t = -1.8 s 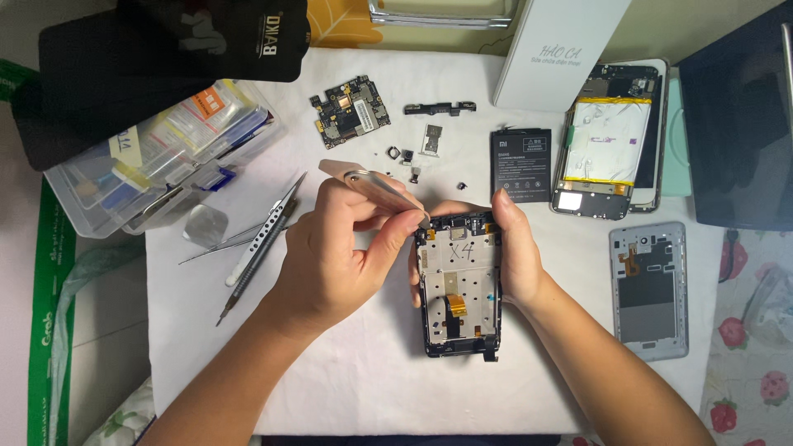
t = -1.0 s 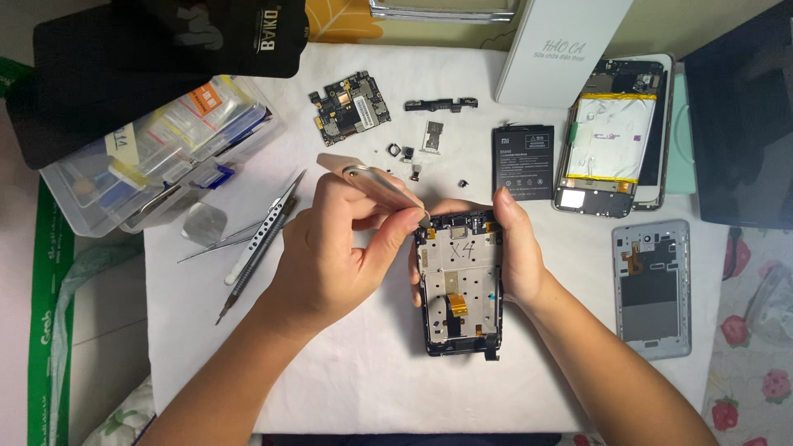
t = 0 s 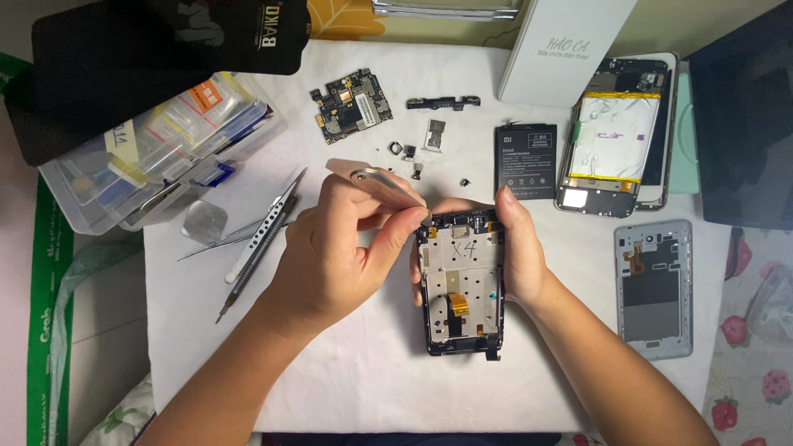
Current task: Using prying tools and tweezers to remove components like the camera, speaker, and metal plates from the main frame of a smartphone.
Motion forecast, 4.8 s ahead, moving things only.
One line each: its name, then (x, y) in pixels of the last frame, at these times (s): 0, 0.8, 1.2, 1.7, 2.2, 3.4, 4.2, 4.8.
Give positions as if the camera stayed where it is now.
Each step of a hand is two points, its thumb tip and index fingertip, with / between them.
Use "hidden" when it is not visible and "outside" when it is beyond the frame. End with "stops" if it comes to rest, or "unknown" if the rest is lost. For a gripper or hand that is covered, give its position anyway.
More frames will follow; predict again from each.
smartphone main frame marked X4: (461, 282) (459, 283) (460, 282) (458, 278) (447, 219) (438, 225) (433, 224) (429, 221)
flat metal pry tool: (378, 183) (373, 166) (384, 175) (361, 181) (425, 281) (429, 264) (437, 264) (442, 274)
left hand: (414, 215)/(395, 197) (417, 210)/(385, 189) (414, 215)/(391, 196) (400, 190)/(400, 198) (445, 257)/(443, 258) (452, 248)/(438, 257) (462, 252)/(450, 252) (474, 254)/(458, 254)
right hand: (499, 187)/(424, 238) (496, 194)/(420, 238) (496, 195)/(421, 238) (504, 191)/(421, 217) (486, 228)/(451, 170) (504, 206)/(460, 183) stops

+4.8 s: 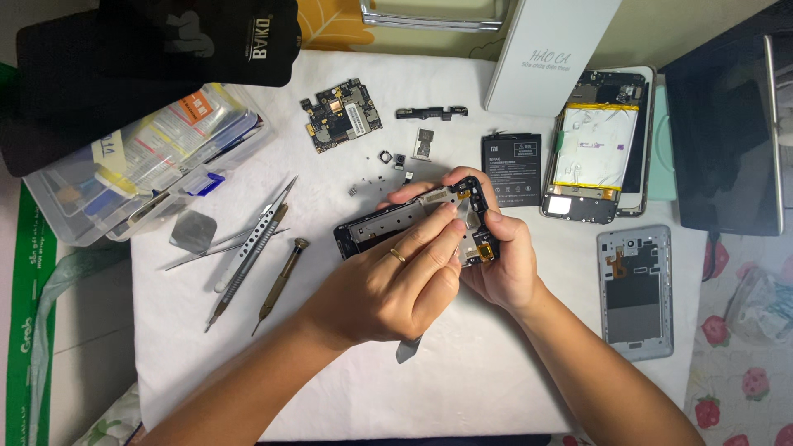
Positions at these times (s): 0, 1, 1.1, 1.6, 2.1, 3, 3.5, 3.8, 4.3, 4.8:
smartphone main frame marked X4: (418, 230) (414, 232) (414, 232) (414, 234) (414, 234) (409, 240) stops
flat metal pry tool: (431, 282) (433, 288) (433, 289) (435, 293) (431, 286) (423, 293) stops
left hand: (462, 263)/(446, 262) (469, 263)/(448, 265) (464, 266)/(443, 273) (462, 273)/(440, 279) (457, 254)/(441, 262) (449, 262)/(435, 273) (442, 263)/(431, 269) (453, 262)/(439, 268) (450, 255)/(436, 270) (452, 259)/(442, 263)
right hand: (485, 214)/(447, 194) (482, 216)/(448, 195) (482, 218)/(446, 196) (479, 219)/(444, 197) (480, 223)/(446, 196) (477, 235)/(441, 204) (474, 236)/(439, 207) stops

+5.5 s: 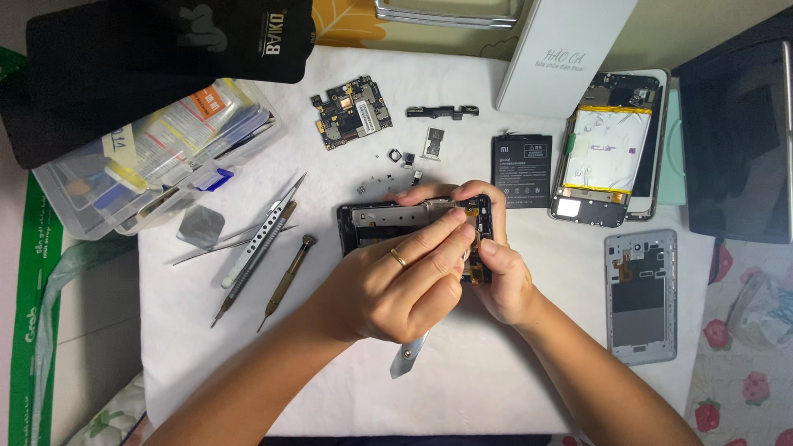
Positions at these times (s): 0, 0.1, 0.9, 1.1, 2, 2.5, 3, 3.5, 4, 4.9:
flat metal pry tool: (434, 299) (434, 299) (423, 288) (423, 291) (427, 293) (428, 290) (424, 295) (417, 296) (413, 290) (392, 184)
left hand: (456, 262)/(445, 270) (460, 262)/(446, 273) (456, 255)/(440, 265) (454, 255)/(433, 273) (455, 256)/(440, 269) (452, 257)/(439, 267) (456, 251)/(445, 255) (456, 240)/(447, 247) (451, 240)/(439, 249) (379, 243)/(322, 267)

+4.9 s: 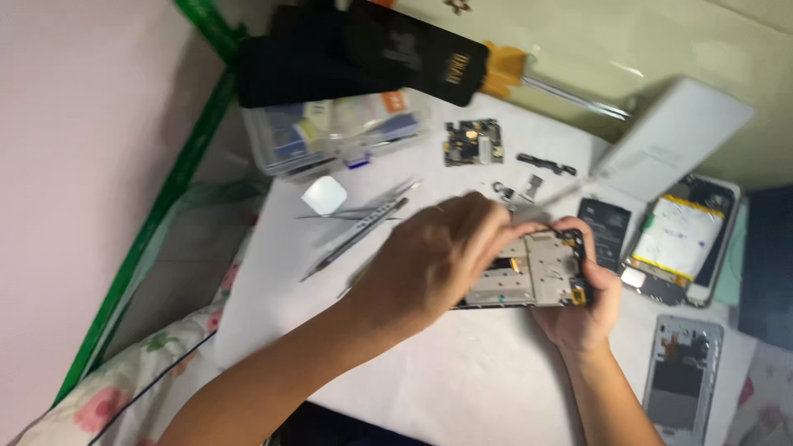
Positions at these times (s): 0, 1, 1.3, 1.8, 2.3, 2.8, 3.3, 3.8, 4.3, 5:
smartphone main frame marked X4: (518, 269) (521, 266) (514, 276) (520, 274) (520, 274) (518, 276) (517, 273) (518, 273) (536, 293) (530, 298)
flat metal pry tool: (545, 201) (385, 190) stops
smartphone with lit lock screen: hidden (306, 197) (292, 189) (155, 223) (409, 185) (455, 154) (453, 162) (448, 153) (168, 228) hidden
left hand: (526, 241)/(484, 242) (279, 224)/(286, 219) (279, 214)/(294, 223) (164, 261)/(135, 217) (414, 295)/(379, 155) (452, 260)/(429, 129) (421, 212)/(430, 130) (436, 258)/(428, 127) (99, 257)/(164, 192) (275, 207)/(260, 209)
right hand: (591, 267)/(560, 234) (598, 257)/(566, 226) (588, 264)/(557, 238) (602, 266)/(566, 220) (601, 262)/(566, 222) (595, 263)/(564, 223) (593, 261)/(560, 221) (595, 261)/(560, 221) (609, 272)/(570, 245) (639, 261)/(558, 220)

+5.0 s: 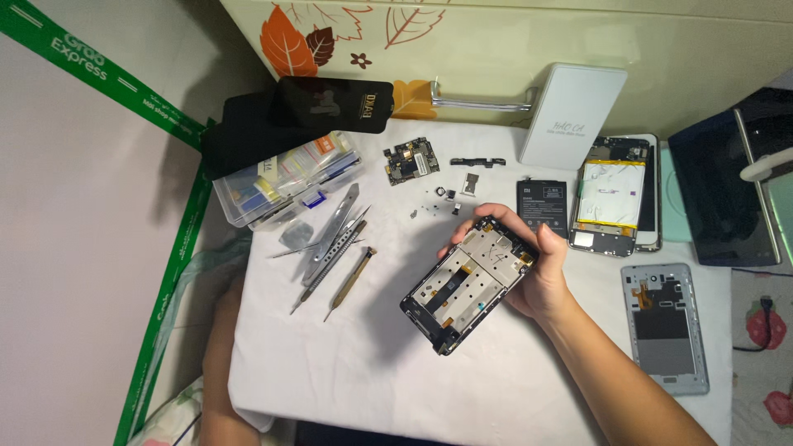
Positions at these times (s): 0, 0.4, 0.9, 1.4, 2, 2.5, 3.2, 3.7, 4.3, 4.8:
smartphone main frame marked X4: (468, 284) (468, 292) (450, 295) (482, 292) (486, 283) stops
perforated metal tweezers: (336, 247) (336, 247) (345, 241) (395, 215) (404, 212) (412, 226) (411, 221) stops
left hand: (259, 269)/(249, 275) (247, 270)/(253, 263) (346, 250)/(336, 248) (407, 227)/(407, 191) (440, 215)/(431, 203) (449, 226)/(440, 216) (447, 222)/(439, 214) stops
right hand: (543, 226)/(474, 210) (537, 228)/(474, 225) (475, 284)/(465, 207) (513, 222)/(457, 223) (522, 215)/(455, 229) (521, 214)/(451, 229) stops

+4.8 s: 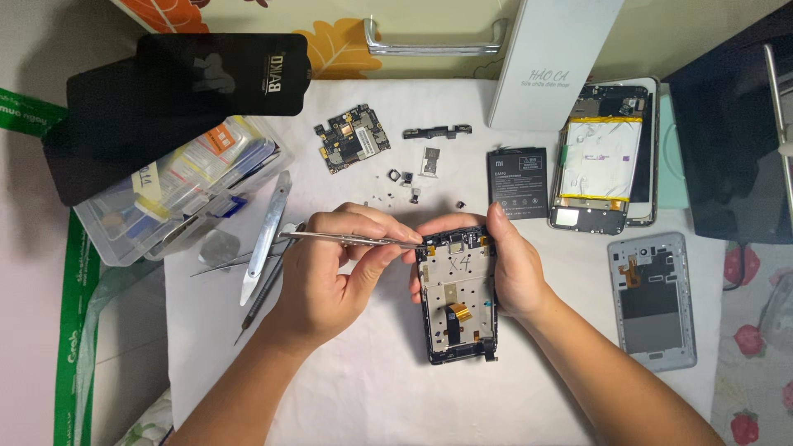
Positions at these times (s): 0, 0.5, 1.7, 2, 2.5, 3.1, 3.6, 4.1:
perforated metal tweezers: (351, 239) (354, 232) (349, 241) (359, 261) (366, 278) (368, 243) (368, 247) (392, 280)
left hand: (392, 242)/(384, 234) (394, 238)/(385, 230) (395, 244)/(384, 236) (403, 259)/(395, 251) (406, 268)/(399, 261) (405, 247)/(394, 240) (407, 250)/(397, 243) (422, 260)/(415, 261)
right hand: (492, 206)/(407, 229) (494, 210)/(409, 231) (491, 198)/(415, 227) (493, 197)/(418, 228) (494, 198)/(419, 227) (497, 217)/(432, 215) (504, 203)/(431, 217) (498, 216)/(442, 215)

